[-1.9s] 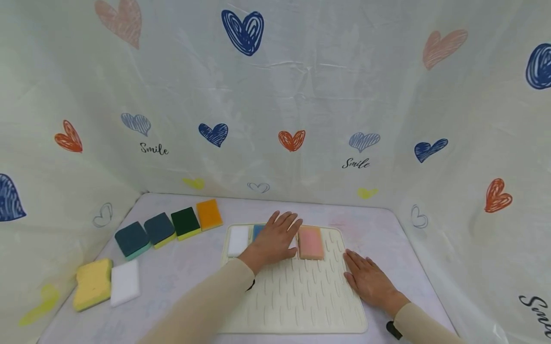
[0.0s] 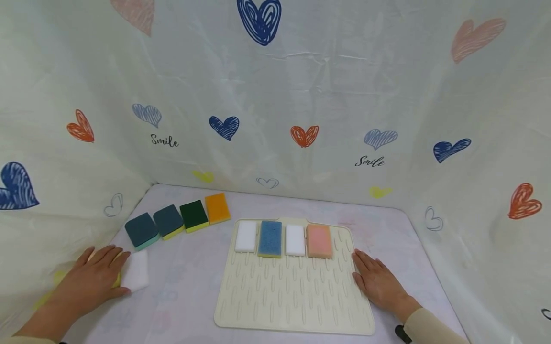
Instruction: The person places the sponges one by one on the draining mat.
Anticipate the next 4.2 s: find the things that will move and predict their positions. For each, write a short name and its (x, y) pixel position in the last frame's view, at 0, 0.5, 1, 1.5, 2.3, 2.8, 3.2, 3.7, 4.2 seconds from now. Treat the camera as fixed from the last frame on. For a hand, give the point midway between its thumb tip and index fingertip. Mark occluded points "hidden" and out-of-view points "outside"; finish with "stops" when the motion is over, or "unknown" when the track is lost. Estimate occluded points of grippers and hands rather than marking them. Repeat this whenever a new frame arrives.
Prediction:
white sponge: (136, 270) (136, 270) (136, 269) (136, 267) (185, 230) (246, 214) (297, 215) (337, 228) (350, 239)
left hand: (121, 280) (123, 277) (123, 279) (124, 276) (174, 233) (238, 215) (290, 215) (332, 228) (345, 239)

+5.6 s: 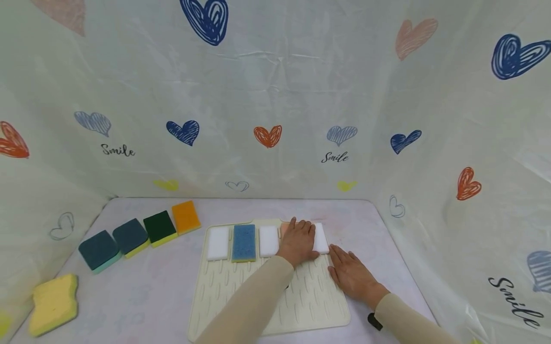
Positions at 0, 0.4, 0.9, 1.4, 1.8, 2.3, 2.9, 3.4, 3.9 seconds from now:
left hand: (314, 241) (315, 241) (296, 239) (252, 243) (209, 254) (136, 269) (51, 303) (39, 309) (41, 307)

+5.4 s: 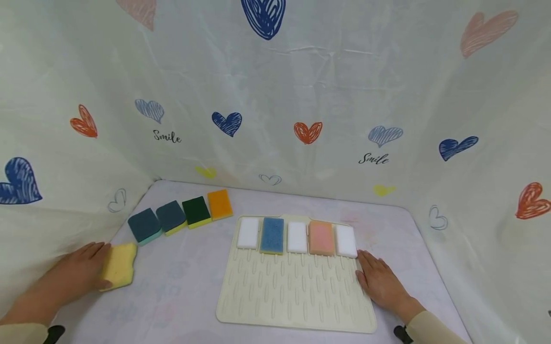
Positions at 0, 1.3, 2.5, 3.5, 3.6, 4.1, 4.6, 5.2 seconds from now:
yellow contoured sponge: (118, 266) (135, 259) (237, 279) stops
left hand: (101, 270) (123, 264) (231, 281) (232, 282) (232, 282) (234, 282) (234, 281) (210, 247)

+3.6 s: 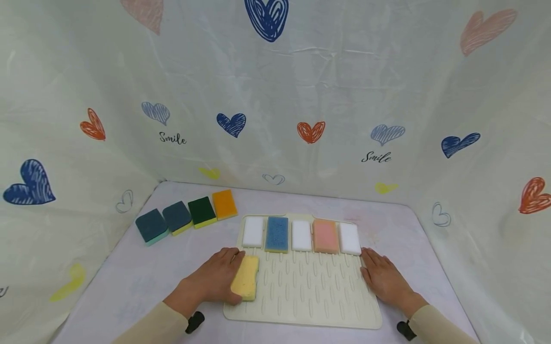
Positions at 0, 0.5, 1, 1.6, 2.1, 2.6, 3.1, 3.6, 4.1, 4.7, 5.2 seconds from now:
dark teal sponge with mint base: (152, 226) (152, 226) (152, 226) (152, 226) (152, 226) (155, 225) (155, 225) (153, 225) (153, 225) (180, 223) (204, 227)
left hand: (239, 280) (240, 280) (241, 279) (216, 245) (151, 225) (142, 230) (143, 227) (140, 233) (139, 231) (167, 229) (193, 232)

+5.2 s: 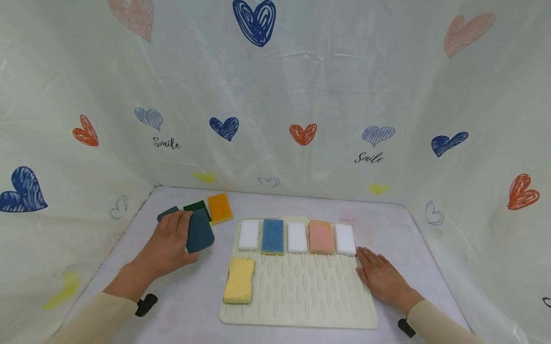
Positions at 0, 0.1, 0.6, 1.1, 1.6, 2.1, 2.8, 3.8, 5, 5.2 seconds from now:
dark teal sponge with mint base: (198, 231) (205, 234) (240, 248) (266, 272) (272, 280) stops
left hand: (188, 236) (196, 238) (233, 253) (262, 273) (269, 282) (268, 282) (266, 282) (219, 234) (163, 223) (163, 223)

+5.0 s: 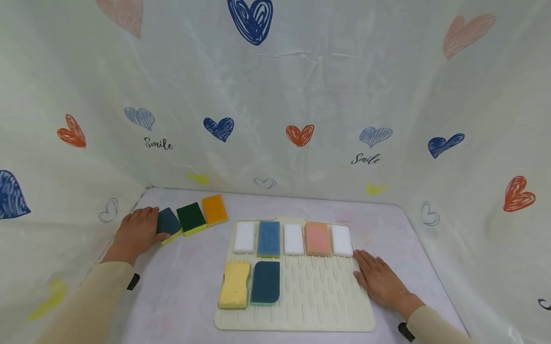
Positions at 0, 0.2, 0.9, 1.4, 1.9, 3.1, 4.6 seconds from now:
dark teal sponge with yellow base: (167, 225) (167, 224) (164, 223) (166, 223) (177, 221) (251, 236) (297, 282)
left hand: (155, 226) (155, 227) (153, 229) (152, 227) (164, 224) (243, 238) (294, 284)

